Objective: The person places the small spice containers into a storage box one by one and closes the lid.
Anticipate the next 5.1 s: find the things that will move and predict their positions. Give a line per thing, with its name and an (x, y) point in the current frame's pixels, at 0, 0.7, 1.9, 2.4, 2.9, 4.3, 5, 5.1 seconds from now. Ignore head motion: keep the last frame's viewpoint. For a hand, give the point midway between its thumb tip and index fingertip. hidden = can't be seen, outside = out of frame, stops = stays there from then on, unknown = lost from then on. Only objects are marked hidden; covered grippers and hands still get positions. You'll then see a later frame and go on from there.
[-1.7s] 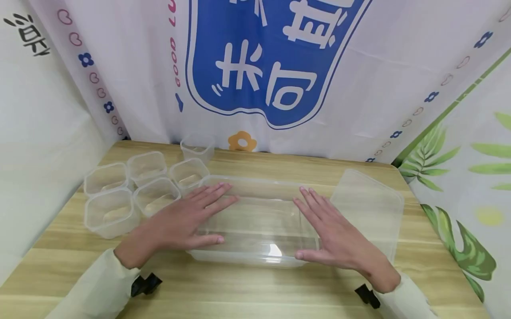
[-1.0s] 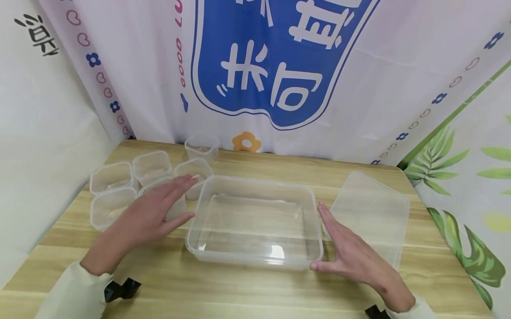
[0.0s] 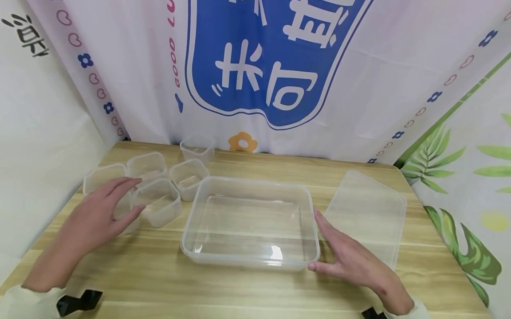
small clear plastic container: (114, 214) (114, 214) (113, 214) (112, 214) (113, 215) (119, 206) (169, 196) (181, 197)
left hand: (137, 193) (115, 200) (104, 208) (102, 209) (102, 210) (114, 205) (160, 195) (169, 196)

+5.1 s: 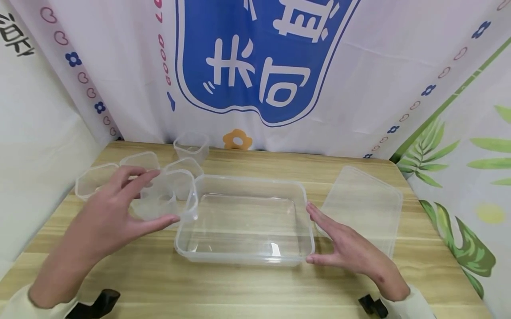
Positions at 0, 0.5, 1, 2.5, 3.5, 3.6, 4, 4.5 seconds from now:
small clear plastic container: (169, 197) (214, 213) (254, 227) (287, 237) stops
left hand: (159, 196) (212, 207) (249, 223) (280, 227) (255, 219) (247, 214) (200, 190) (137, 178)

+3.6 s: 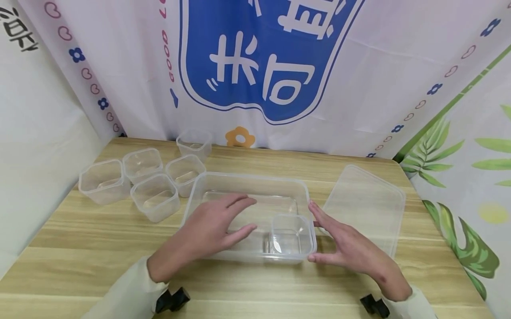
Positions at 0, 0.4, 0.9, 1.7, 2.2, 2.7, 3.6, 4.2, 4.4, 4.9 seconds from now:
small clear plastic container: (104, 182) (104, 182) (104, 182) (104, 182) (104, 182) (107, 181) (105, 181) (99, 169) (103, 163) (166, 166)
left hand: (249, 212) (203, 188) (140, 175) (98, 169) (95, 169) (95, 171) (91, 171) (85, 162) (90, 157) (157, 164)

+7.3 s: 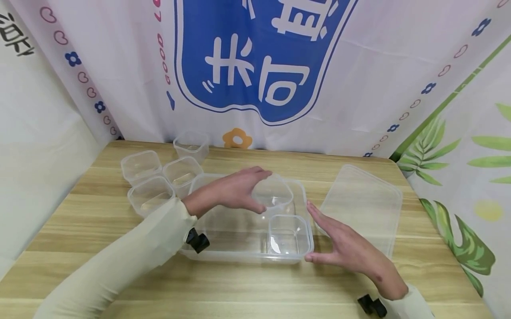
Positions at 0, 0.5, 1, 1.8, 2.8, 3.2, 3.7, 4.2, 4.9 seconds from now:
small clear plastic container: (272, 194) (277, 198) (279, 200) (283, 200) stops
left hand: (261, 190) (263, 194) (266, 197) (270, 198) (266, 198) (248, 194) (204, 187) (159, 189) (137, 198)

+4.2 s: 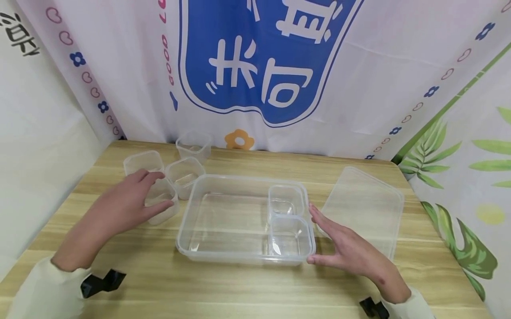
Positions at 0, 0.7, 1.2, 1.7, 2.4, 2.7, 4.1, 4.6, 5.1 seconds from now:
small clear plastic container: (157, 200) (157, 200) (155, 199) (154, 200) (152, 200) (151, 200) (203, 192) (231, 209) (245, 221)
left hand: (162, 189) (139, 198) (140, 198) (141, 197) (138, 197) (138, 196) (188, 192) (217, 206) (231, 216)

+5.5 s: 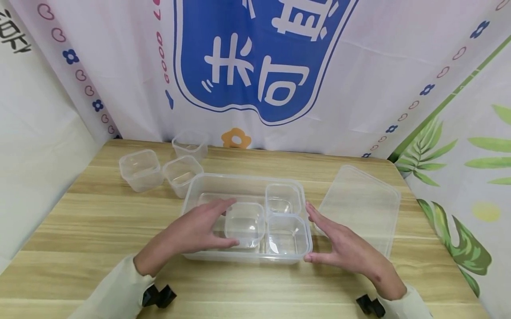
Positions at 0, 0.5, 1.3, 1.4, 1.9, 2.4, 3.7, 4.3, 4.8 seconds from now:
left hand: (231, 219) (232, 224) (233, 225) (233, 225) (234, 226) (234, 219) (152, 166) (137, 158) (131, 162)

